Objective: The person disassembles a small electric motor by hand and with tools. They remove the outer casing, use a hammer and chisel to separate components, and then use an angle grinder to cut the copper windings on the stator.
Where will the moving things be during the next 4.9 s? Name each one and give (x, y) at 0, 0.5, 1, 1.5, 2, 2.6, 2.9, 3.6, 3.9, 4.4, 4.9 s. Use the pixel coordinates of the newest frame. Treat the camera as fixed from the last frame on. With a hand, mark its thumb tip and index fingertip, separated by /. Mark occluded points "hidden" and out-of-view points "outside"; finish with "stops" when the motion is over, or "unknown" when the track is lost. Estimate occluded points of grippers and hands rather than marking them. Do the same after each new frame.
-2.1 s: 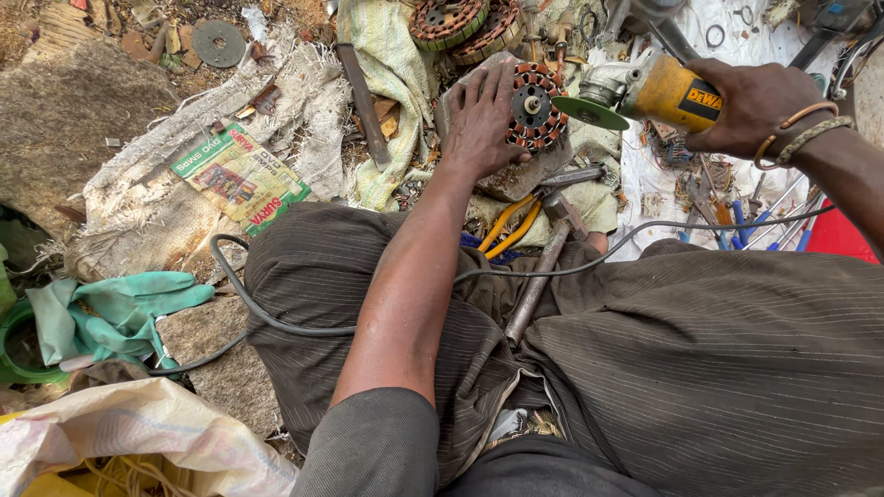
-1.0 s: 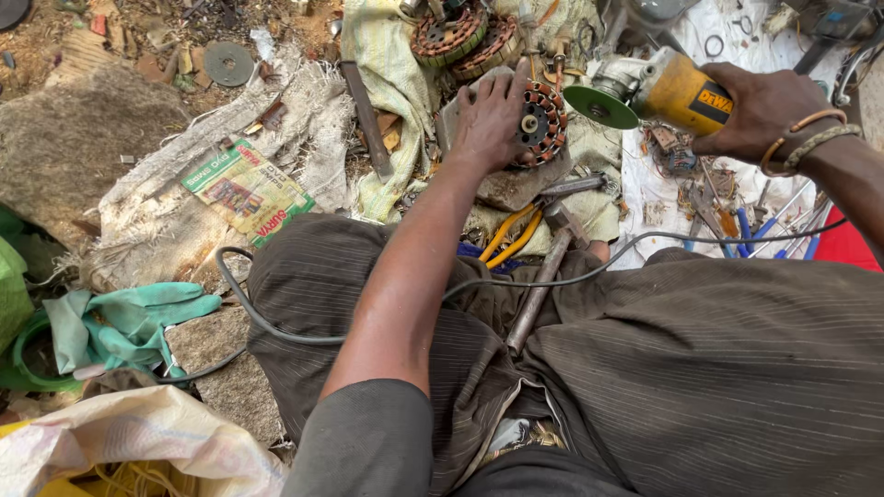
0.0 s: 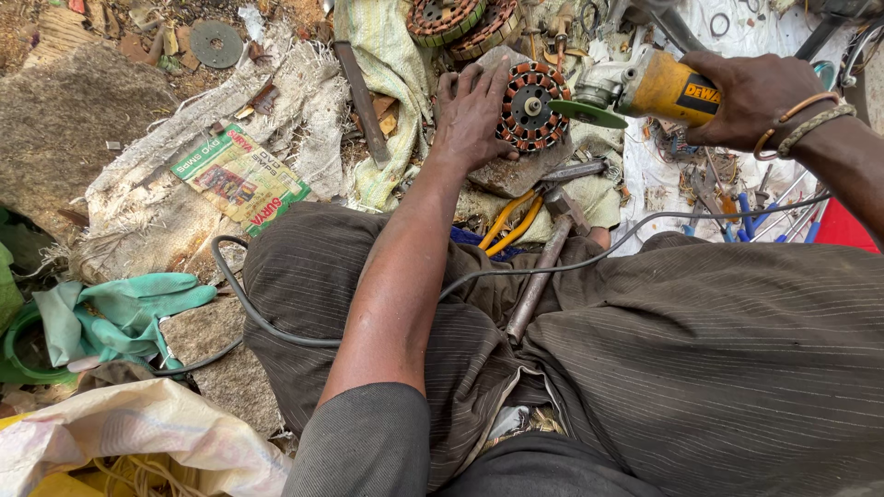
yellow DeWalt angle grinder with green disc: (667, 88) (683, 89) (681, 88) (668, 93) (666, 98) (683, 81) (679, 88) (669, 100) (667, 102) (693, 77) (671, 88)
left hand: (515, 165)/(502, 56) (530, 169)/(514, 61) (525, 164)/(521, 53) (526, 164)/(517, 51) (524, 167)/(516, 54) (531, 164)/(523, 51) (504, 155)/(521, 44) (515, 163)/(501, 61) (513, 160)/(501, 58) (520, 153)/(531, 38) (522, 164)/(516, 45)
right hand: (686, 143)/(687, 63) (698, 145)/(707, 69) (693, 146)/(707, 64) (684, 152)/(694, 71) (683, 155)/(689, 76) (698, 144)/(715, 58) (694, 146)/(705, 63) (685, 156)/(691, 80) (682, 157)/(688, 81) (699, 141)/(718, 56) (687, 144)/(694, 63)

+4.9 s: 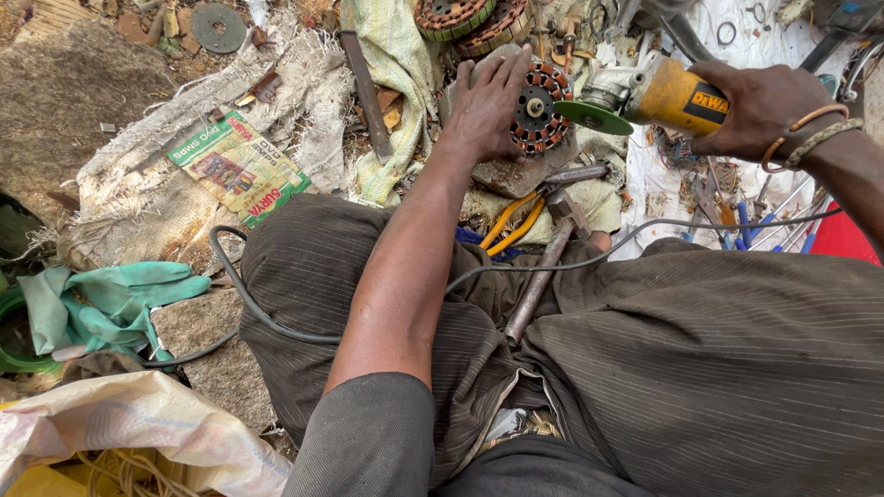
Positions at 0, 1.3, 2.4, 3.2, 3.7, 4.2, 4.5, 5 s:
left hand: (524, 165)/(523, 45) (523, 164)/(520, 45) (521, 165)/(517, 43) (514, 159)/(502, 59) (513, 159)/(505, 63) (523, 153)/(521, 47) (522, 160)/(501, 58) (521, 165)/(500, 63)

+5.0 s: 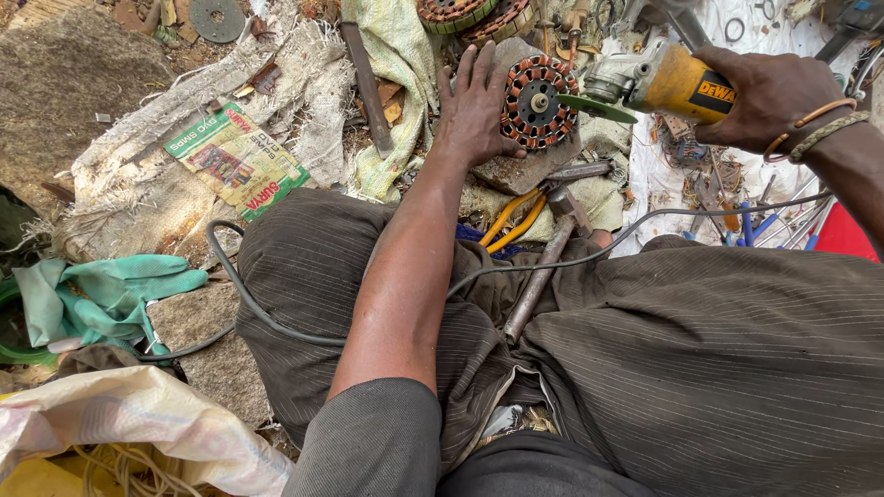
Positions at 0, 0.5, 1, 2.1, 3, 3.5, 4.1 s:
left hand: (523, 162)/(503, 57) (531, 167)/(511, 54) (518, 167)/(503, 53) (521, 156)/(511, 59) (520, 157)/(511, 60) (530, 161)/(525, 50) (535, 163)/(516, 57)
right hand: (699, 139)/(706, 57) (708, 139)/(719, 57) (703, 151)/(717, 67) (684, 147)/(699, 65) (674, 150)/(693, 69) (699, 147)/(726, 64) (679, 156)/(698, 74)

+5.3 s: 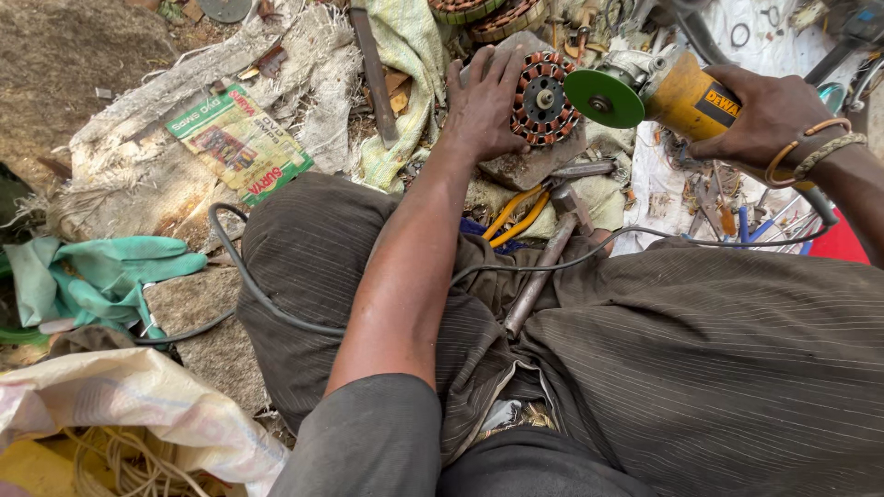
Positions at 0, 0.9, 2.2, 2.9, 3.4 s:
left hand: (526, 155)/(522, 46) (528, 156)/(518, 56) (533, 157)/(525, 54) (536, 158)/(522, 62) (546, 169)/(534, 50)
right hand: (687, 159)/(712, 82) (670, 163)/(693, 88) (674, 166)/(702, 95) (699, 162)/(731, 89) (691, 161)/(719, 84)

